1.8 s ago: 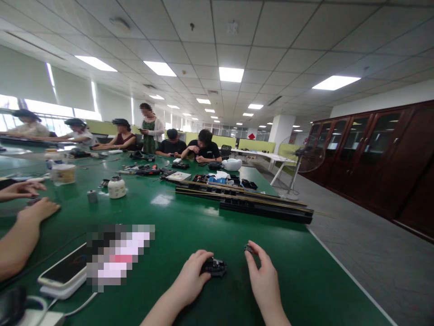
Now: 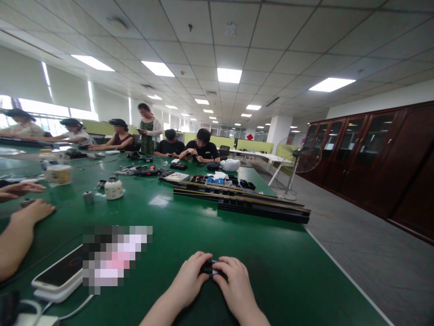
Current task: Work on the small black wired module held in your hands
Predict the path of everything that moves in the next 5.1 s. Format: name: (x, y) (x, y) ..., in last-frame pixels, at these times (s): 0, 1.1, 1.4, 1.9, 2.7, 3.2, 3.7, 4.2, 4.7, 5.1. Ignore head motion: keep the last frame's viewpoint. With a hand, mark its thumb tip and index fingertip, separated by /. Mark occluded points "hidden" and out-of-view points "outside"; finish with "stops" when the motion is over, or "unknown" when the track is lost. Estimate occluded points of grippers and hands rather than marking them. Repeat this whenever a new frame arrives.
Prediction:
small black wired module: (209, 267) (214, 266) (215, 260) (213, 260) (212, 260) (212, 259) (213, 256) (212, 255) (214, 258) (214, 259)
left hand: (204, 275)/(213, 258) (207, 272)/(213, 254) (211, 257)/(210, 246) (205, 247)/(216, 247) (204, 247)/(216, 250) (206, 250)/(216, 249) (206, 250)/(217, 247) (206, 250)/(215, 245) (207, 251)/(216, 250) (209, 253)/(217, 252)
right hand: (218, 275)/(211, 269) (223, 277)/(217, 258) (224, 270)/(220, 256) (223, 271)/(219, 253) (222, 271)/(219, 253) (223, 268)/(218, 255) (223, 266)/(218, 253) (221, 269)/(219, 253) (221, 270)/(216, 258) (221, 273)/(216, 263)

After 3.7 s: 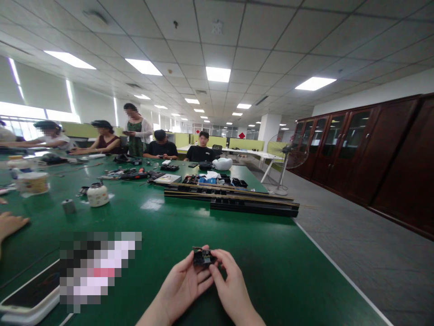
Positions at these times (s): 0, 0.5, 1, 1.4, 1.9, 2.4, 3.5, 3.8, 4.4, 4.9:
tiny dark wheel-like part: hidden hidden hidden hidden hidden (227, 251) (238, 244) (229, 249) (210, 262) hidden
left hand: (197, 252)/(207, 247) (197, 252)/(207, 246) (198, 252)/(207, 251) (200, 254)/(209, 252) (198, 254)/(206, 251) (198, 252)/(205, 248) (198, 252)/(206, 251) (198, 251)/(202, 246) (199, 252)/(205, 248) (202, 257)/(209, 257)
right hand: (215, 266)/(209, 253) (212, 269)/(209, 254) (212, 270)/(207, 259) (212, 273)/(207, 263) (215, 267)/(210, 259) (226, 255)/(226, 246) (238, 248)/(238, 241) (229, 254)/(230, 247) (212, 267)/(208, 260) (210, 276)/(205, 265)

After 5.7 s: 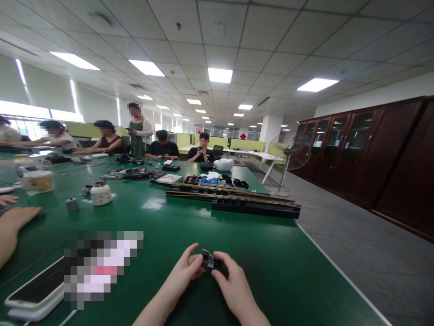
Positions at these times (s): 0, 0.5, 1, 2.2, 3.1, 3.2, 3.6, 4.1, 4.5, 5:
small black wired module: (207, 262) (208, 264) (207, 268) (202, 270) stops
tiny dark wheel-like part: hidden hidden hidden hidden (227, 253) (232, 251) (243, 245) (248, 244) (242, 246) (210, 267)
left hand: (202, 253)/(199, 244) (201, 277)/(205, 252) (196, 278)/(205, 260) stops
right hand: (216, 272)/(212, 255) (216, 271)/(213, 253) (214, 278)/(211, 255) (211, 281)/(205, 273) (228, 256)/(227, 247) (232, 253)/(232, 245) (243, 248)/(243, 240) (247, 246)/(248, 239) (241, 249)/(241, 242) (212, 271)/(207, 263)

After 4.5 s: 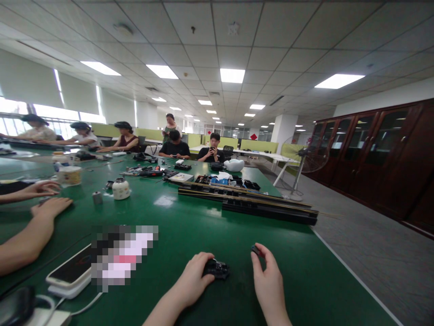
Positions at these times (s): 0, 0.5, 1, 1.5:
tiny dark wheel-like part: (256, 250) (223, 268) hidden hidden
right hand: (255, 253)/(255, 246) (225, 273)/(220, 263) (223, 277)/(215, 270) (223, 278)/(216, 270)

